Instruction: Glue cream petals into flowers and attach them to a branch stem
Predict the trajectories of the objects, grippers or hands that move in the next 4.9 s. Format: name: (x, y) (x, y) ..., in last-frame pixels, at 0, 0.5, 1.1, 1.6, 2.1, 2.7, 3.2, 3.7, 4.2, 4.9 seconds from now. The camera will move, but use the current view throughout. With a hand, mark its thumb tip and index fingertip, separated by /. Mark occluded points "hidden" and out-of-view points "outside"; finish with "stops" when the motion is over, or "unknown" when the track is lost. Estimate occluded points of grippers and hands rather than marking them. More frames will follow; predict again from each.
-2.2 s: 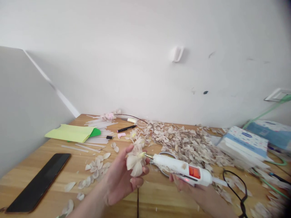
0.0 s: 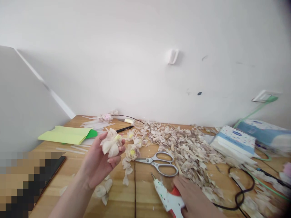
white hot glue gun: (169, 200) (154, 202) stops
cream petal flower: (112, 144) (108, 144) (101, 145) (134, 152) (140, 151) (143, 153) (143, 153) (144, 153) stops
brown branch with blossoms: (135, 176) (135, 176) (146, 157) (161, 145) (157, 146) (155, 148) (154, 149) stops
left hand: (111, 134)/(120, 136) (107, 134)/(116, 135) (100, 134)/(112, 132) (132, 136)/(139, 141) (135, 136)/(146, 143) (138, 136)/(149, 144) (138, 136)/(149, 145) (139, 135)/(151, 145) (140, 136)/(151, 146) (140, 137)/(151, 147)
right hand: (185, 204)/(173, 190) (176, 194)/(164, 178) (149, 166)/(149, 172) (168, 161)/(168, 167) (165, 164)/(167, 171) (165, 164)/(165, 172) stops

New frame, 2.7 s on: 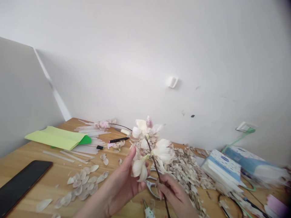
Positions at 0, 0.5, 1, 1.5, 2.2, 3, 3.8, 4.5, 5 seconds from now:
cream petal flower: (140, 167) (140, 166) (141, 167) (142, 167) (143, 168) (143, 167) (145, 162) stops
left hand: (137, 149)/(147, 158) (137, 148)/(147, 159) (138, 147)/(149, 160) (139, 149)/(148, 160) (140, 150)/(149, 162) (139, 150)/(151, 160) (142, 157)/(132, 142) (139, 155)/(132, 145) (153, 172)/(142, 151)

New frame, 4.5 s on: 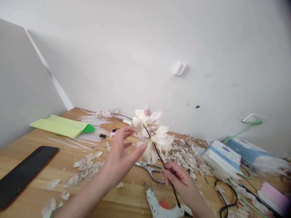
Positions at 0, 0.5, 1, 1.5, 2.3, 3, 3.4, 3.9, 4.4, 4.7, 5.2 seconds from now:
cream petal flower: (147, 151) (147, 150) (145, 152) (143, 153) (142, 155) (142, 158) (141, 158) (143, 162) (141, 161) (141, 159) (150, 147)
brown branch with blossoms: (157, 153) (158, 151) (155, 153) (155, 156) (157, 158) (159, 159) (159, 160) (160, 161) (158, 162) (158, 161) (162, 153)
left hand: (143, 143)/(135, 133) (156, 159)/(146, 140) (156, 165)/(149, 145) (146, 164)/(145, 147) (148, 166)/(147, 151) (147, 167)/(147, 152) (148, 168)/(147, 151) (143, 152)/(148, 153) (138, 146)/(146, 152) (139, 145)/(146, 150) (130, 136)/(136, 133)
right hand: (164, 169)/(165, 176) (165, 169)/(165, 175) (163, 170)/(164, 179) (166, 171)/(164, 175) (165, 171)/(167, 179) (164, 172)/(167, 178) (163, 171)/(167, 178) (163, 172)/(168, 180) (162, 172)/(166, 181) (163, 172)/(164, 179) (166, 166)/(167, 170)

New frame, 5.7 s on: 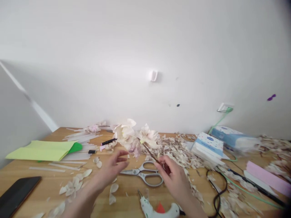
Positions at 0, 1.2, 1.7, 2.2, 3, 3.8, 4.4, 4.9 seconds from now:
white hot glue gun: (154, 212) (155, 216) (158, 194) (163, 164) (155, 157) (154, 158) (157, 159) (156, 160)
brown branch with blossoms: (149, 151) (124, 159) (132, 164) stops
left hand: (130, 160)/(129, 155) (128, 156)/(130, 163) (136, 168)/(138, 178) (138, 171)/(141, 182) (139, 175)/(142, 187) stops
right hand: (156, 163)/(157, 165) outside/(159, 209) unknown

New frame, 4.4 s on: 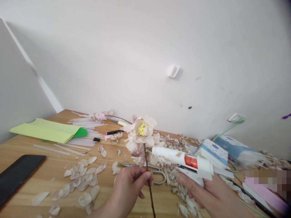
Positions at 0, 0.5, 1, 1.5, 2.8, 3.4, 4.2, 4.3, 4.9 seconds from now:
right hand: (178, 170)/(177, 180) (176, 172)/(174, 180) (177, 174)/(168, 171) (177, 176)/(169, 169) (174, 170)/(168, 165) (174, 169)/(168, 164) (178, 177)/(170, 169) (179, 177)/(171, 172) (180, 177)/(173, 173)

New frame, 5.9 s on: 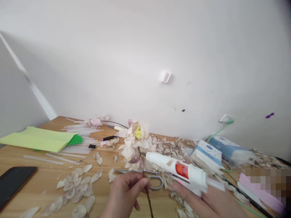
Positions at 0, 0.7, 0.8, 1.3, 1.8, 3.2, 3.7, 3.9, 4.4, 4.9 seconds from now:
white hot glue gun: (176, 169) (175, 171) (173, 171) (174, 171) (179, 168) hidden (150, 199) stops
brown branch with blossoms: (142, 163) (142, 163) (141, 162) (141, 160) (142, 161) (129, 158) (135, 162) (139, 166) (150, 149) (149, 144)
left hand: (149, 178)/(150, 190) (149, 178)/(150, 189) (150, 178)/(151, 190) (153, 179)/(153, 191) (153, 181)/(153, 193) (135, 155)/(132, 158) (138, 159)/(140, 162) (142, 164)/(144, 169) (139, 163)/(136, 157) (137, 160)/(133, 158)

